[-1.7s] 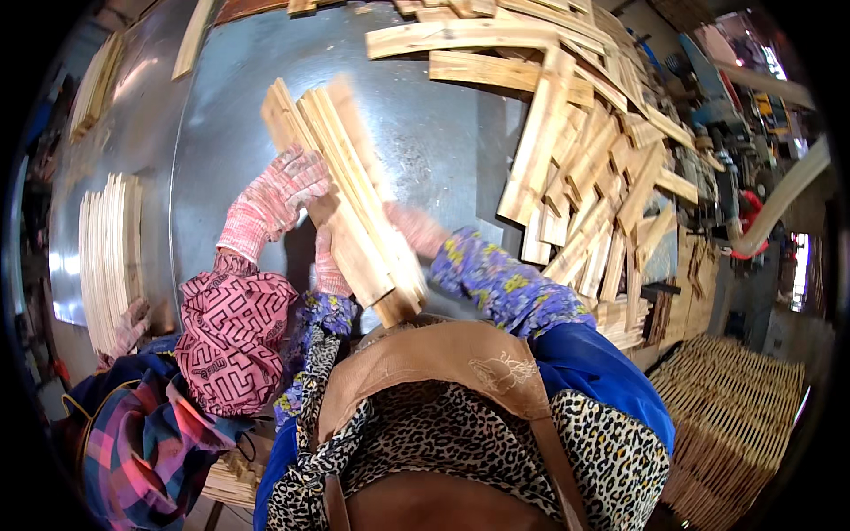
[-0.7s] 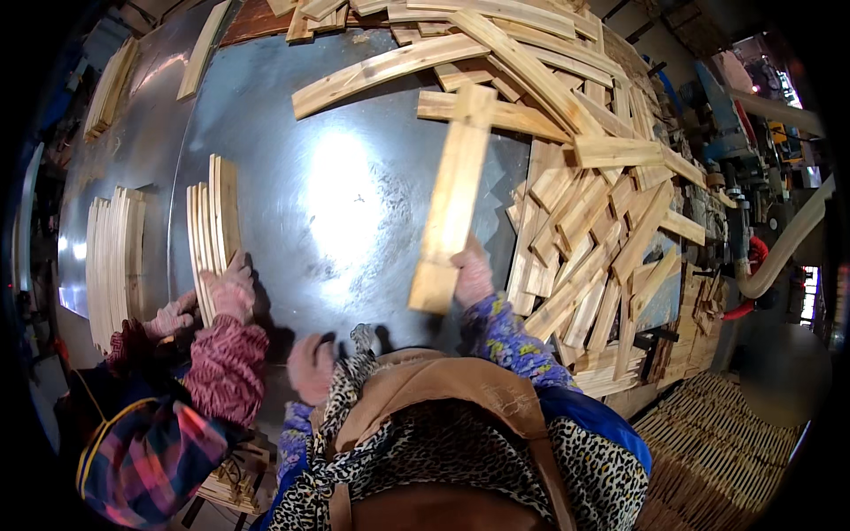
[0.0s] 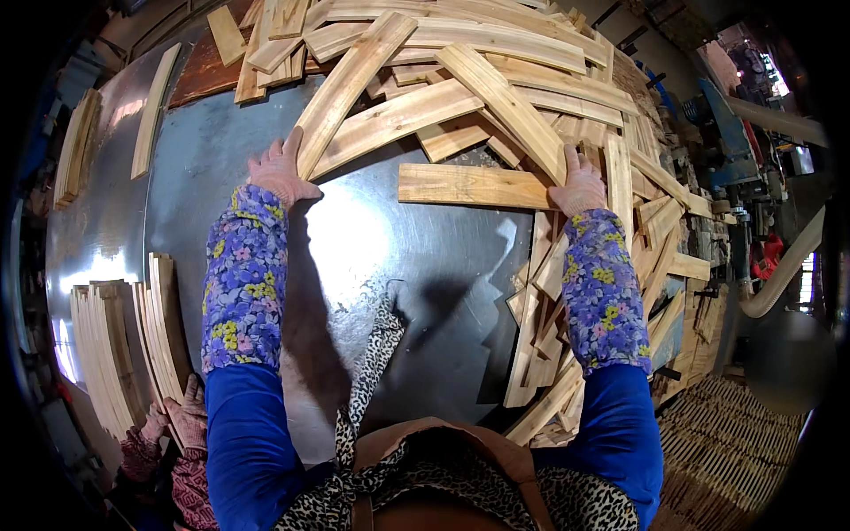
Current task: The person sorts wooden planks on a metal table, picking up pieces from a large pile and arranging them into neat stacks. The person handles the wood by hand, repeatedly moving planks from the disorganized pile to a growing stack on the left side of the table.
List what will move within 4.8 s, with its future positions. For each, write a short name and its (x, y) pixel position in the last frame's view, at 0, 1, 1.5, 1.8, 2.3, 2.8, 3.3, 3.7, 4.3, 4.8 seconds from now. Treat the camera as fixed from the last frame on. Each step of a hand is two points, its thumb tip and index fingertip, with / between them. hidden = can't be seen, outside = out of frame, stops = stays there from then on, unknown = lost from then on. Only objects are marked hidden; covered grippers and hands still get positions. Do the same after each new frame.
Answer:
bunch of long wooden planks: (385, 126) (271, 312) (300, 354) (303, 356) (318, 347) (353, 311) (343, 289) (349, 281) (306, 289) (253, 322)
knotty wooden plank: (506, 110) (358, 320) (362, 345) (354, 353) (313, 373) hidden hidden hidden hidden hidden
pale wooden plank: hidden (483, 368) (483, 368) (483, 368) (488, 332) (370, 302) hidden hidden hidden hidden
golden wooden plank: (478, 186) (478, 186) (478, 186) (478, 186) (478, 186) (478, 186) (442, 201) (381, 286) hidden hidden
broad tan wooden plank: hidden hidden hidden hidden hidden hidden hidden hidden (469, 224) (411, 313)
left hand: (307, 185)/(294, 131) (291, 356)/(307, 339) (306, 389)/(291, 362) (290, 380)/(324, 370) (297, 376)/(337, 371) (340, 355)/(377, 341) (331, 336)/(369, 320) (331, 341)/(360, 325) (297, 354)/(319, 332) (288, 418)/(235, 396)
right hand: (550, 191)/(571, 145) (387, 344)/(393, 318) (396, 397)/(415, 360) (379, 376)/(380, 345) (492, 376)/(513, 340) (390, 332)/(390, 305) (470, 222)/(479, 214) (468, 139)/(462, 157) (465, 266)/(465, 258) (409, 399)/(415, 371)

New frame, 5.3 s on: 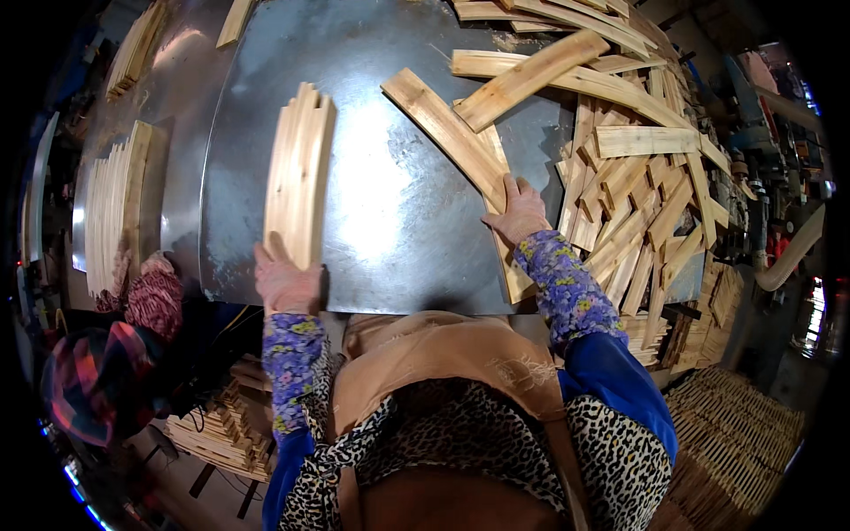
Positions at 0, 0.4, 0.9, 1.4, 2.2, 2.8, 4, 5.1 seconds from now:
bunch of long wooden planks: (299, 183) (246, 219) (246, 219) (246, 219) (246, 219) (246, 219) hidden hidden
broad tan wooden plank: (452, 139) (427, 182) (362, 168) (337, 142) (337, 152) (331, 148) (359, 166) (315, 171)
reddish tan wooden plank: (531, 78) (531, 78) (456, 51) (389, 106) (284, 231) stops
long pale wooden plank: (591, 82) (591, 82) (591, 82) (591, 82) (374, 57) (354, 147) (368, 150) hidden
light wooden plank: hidden hidden hidden hidden (499, 98) (453, 72) (379, 143) hidden
left hand: (318, 263)/(268, 233) (343, 260)/(315, 236) (381, 234)/(376, 229) (365, 207)/(348, 199) (394, 217)/(366, 197) (379, 253)/(342, 220) (362, 186)/(398, 187) (300, 223)/(350, 218)
right hand: (490, 212)/(504, 178) (448, 219)/(434, 218) (450, 74)/(452, 76) (401, 136)/(394, 135) (429, 93)/(435, 91) (470, 103)/(481, 75) (380, 142)/(386, 153) (369, 166)/(378, 142)

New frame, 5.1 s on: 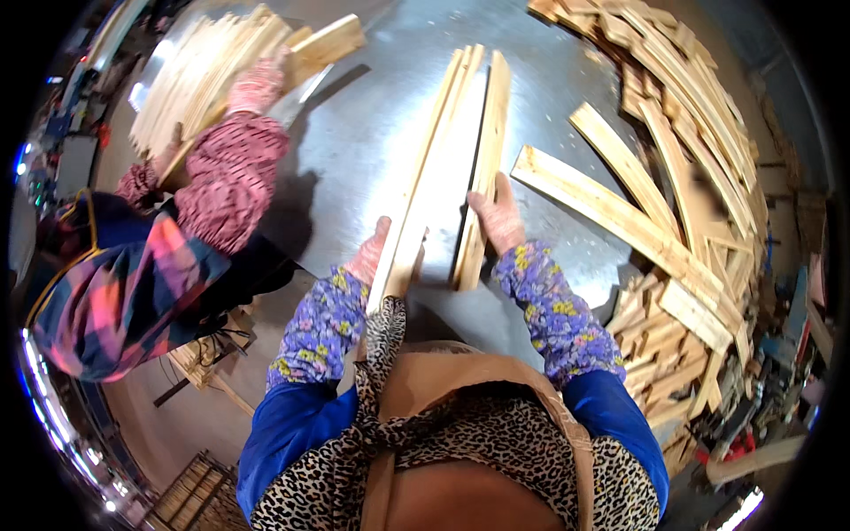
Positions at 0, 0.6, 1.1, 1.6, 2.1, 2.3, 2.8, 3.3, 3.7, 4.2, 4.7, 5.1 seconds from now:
broad tan wooden plank: (422, 173) (444, 155) (510, 190) (496, 162) (468, 168) (441, 153) (428, 160) (429, 164) (423, 168) (427, 157) (477, 164) (477, 164)
long wide wooden plank: (618, 215) (619, 211) (554, 209) (556, 191) (474, 173) hidden hidden hidden hidden hidden hidden hidden
brown-streaked wooden plank: (675, 173) (675, 173) (675, 173) (648, 169) (559, 162) (525, 199) (477, 156) (480, 142) (476, 139) (476, 131) hidden hidden
smooth tan wooden plank: hidden hidden (699, 274) (699, 274) (699, 274) (699, 274) (662, 243) (473, 177) (464, 175) hidden hidden hidden
grained wooden plank: (627, 170) (627, 170) (627, 170) (627, 170) (627, 170) (627, 170) (627, 170) (627, 170) (591, 151) (463, 166) hidden hidden
loose batch of wooden planks: hidden hidden hidden hidden hidden hidden (713, 143) (713, 143) (713, 143) (713, 143) (694, 122) (695, 118)
left hand: (377, 213)/(426, 235) (392, 221)/(443, 231) (500, 228)/(528, 246) (472, 189)/(516, 215) (463, 230)/(459, 206) (411, 263)/(384, 211) (395, 265)/(375, 212) (405, 274)/(381, 218) (400, 278)/(375, 226) (403, 266)/(381, 218) (636, 44)/(629, 5) (640, 73)/(634, 39)
right hand: (471, 195)/(489, 174) (591, 219)/(606, 181) (598, 164)/(615, 156) (645, 211)/(648, 215) (514, 238)/(554, 213) (490, 232)/(515, 207) (611, 227)/(650, 246) (521, 218)/(542, 196) (591, 167)/(595, 166) (582, 156)/(593, 151) (702, 173)/(690, 165) (701, 177)/(694, 161)

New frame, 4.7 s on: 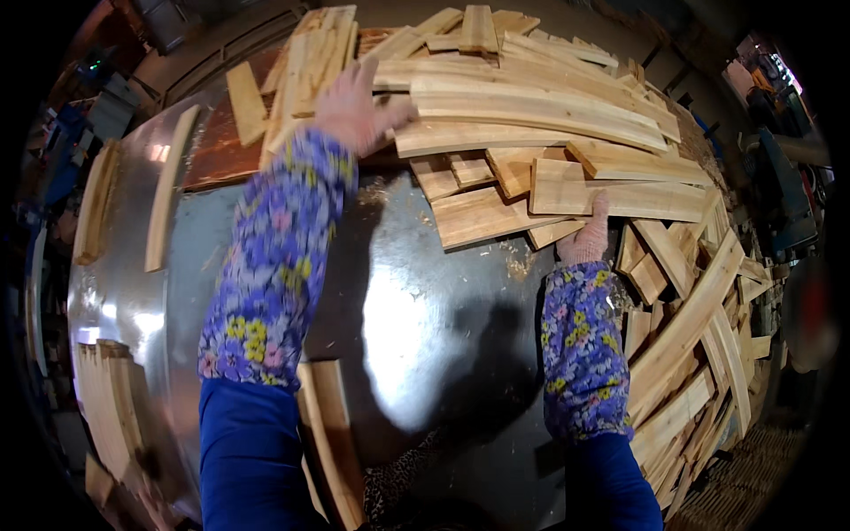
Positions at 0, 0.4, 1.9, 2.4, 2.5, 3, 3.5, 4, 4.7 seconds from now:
broad tan wooden plank: (329, 438) (329, 438) (252, 387) (232, 407) (214, 415) (195, 416) stops
loose batch of wooden planks: (551, 146) (546, 155) (517, 417) (509, 450) stops
pair of wooden planks: hidden hidden (331, 274) (331, 274) (331, 274) (331, 274) (327, 301) (221, 406) (304, 450)
wide knotty wooden plank: hidden hidden hidden hidden hidden hidden (453, 450) outside (311, 479)
left hand: (404, 114)/(364, 65) (435, 153)/(403, 105) (255, 476)/(211, 429) (237, 492)/(196, 460) (217, 492)/(187, 467) (297, 358)/(274, 316) (342, 357)/(342, 346) (262, 454)/(286, 457) (312, 470)/(346, 469)
right hand: (606, 191)/(586, 185) (609, 198)/(586, 180) (585, 434)/(598, 414) (229, 491)/(247, 459) (224, 504)/(235, 465) (525, 426)/(574, 395) (439, 510)/(499, 484) (424, 512)/(413, 463) (350, 485)/(367, 461)

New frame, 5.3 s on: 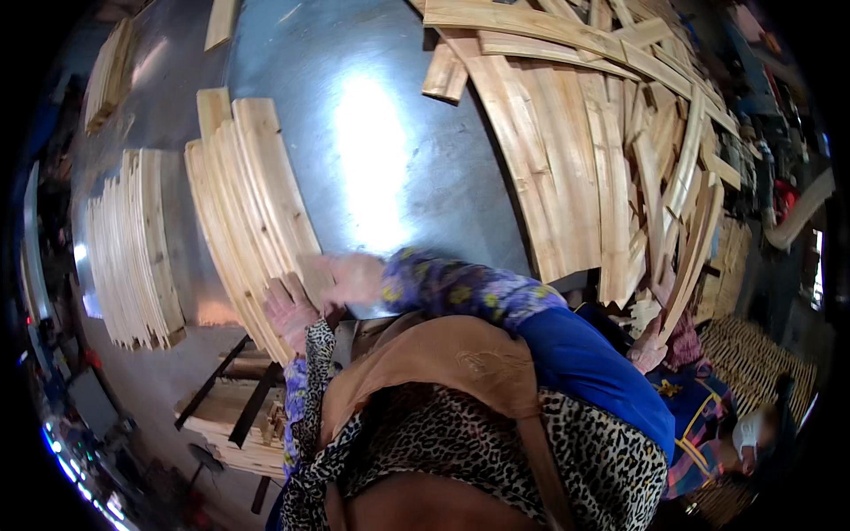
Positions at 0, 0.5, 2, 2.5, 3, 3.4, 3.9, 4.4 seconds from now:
wide knotty wooden plank: (283, 196) (262, 198) (262, 198) (262, 198) (262, 198) (262, 198) hidden hidden
small bunch of tan planks: hidden (420, 171) (384, 95) (351, 115) (373, 155) (338, 157) (311, 209) (305, 221)
long tan wooden plank: hidden hidden (456, 35) (458, 26) (460, 161) (456, 188) (311, 229) (309, 234)
pale streaked wooden plank: hidden hidden hidden hidden (456, 139) (456, 139) (456, 139) (314, 209)
left hand: (322, 294)/(291, 273) (348, 255)/(314, 204) (386, 182)/(393, 175) (343, 181)/(368, 187) (362, 203)/(393, 198) (363, 260)/(328, 238) (361, 293)/(341, 273) (380, 307)/(374, 301)
right hand: (335, 280)/(326, 247) (481, 218)/(474, 160) (423, 180)/(443, 165) (464, 51)/(448, 72) (436, 232)/(434, 217) (443, 266)/(454, 232) (432, 245)/(442, 213) (370, 290)/(371, 253)

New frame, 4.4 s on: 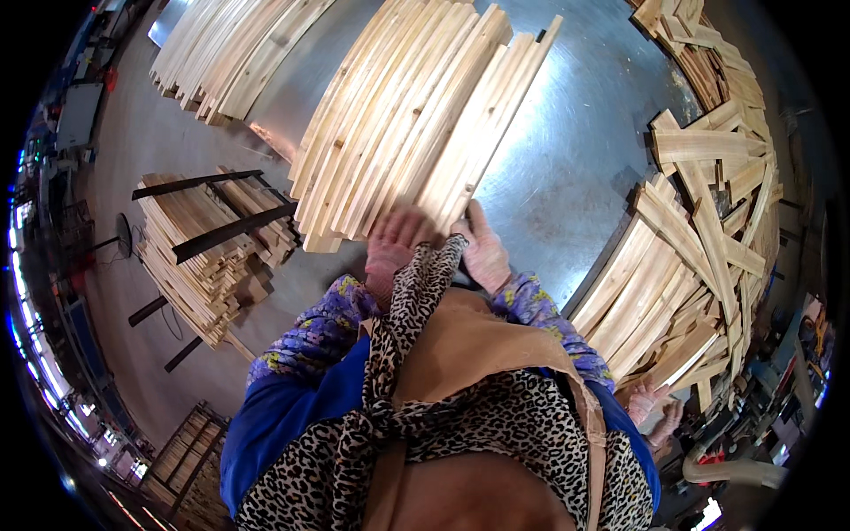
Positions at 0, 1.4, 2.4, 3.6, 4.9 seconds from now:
long tan wooden plank: (481, 133) (487, 149) hidden hidden hidden
pale streaked wooden plank: (507, 122) (522, 145) (533, 71) stops
tan wooden plank: hidden hidden hidden (611, 146) (654, 120)
left hand: (439, 246)/(438, 237) (464, 243)/(444, 200) (269, 46)/(247, 12) (530, 170)/(519, 148) (542, 176)/(543, 174)
right hand: (453, 225)/(471, 200) (505, 189)/(492, 191) (654, 112)/(677, 128) (596, 154)/(596, 159) (717, 176)/(730, 190)

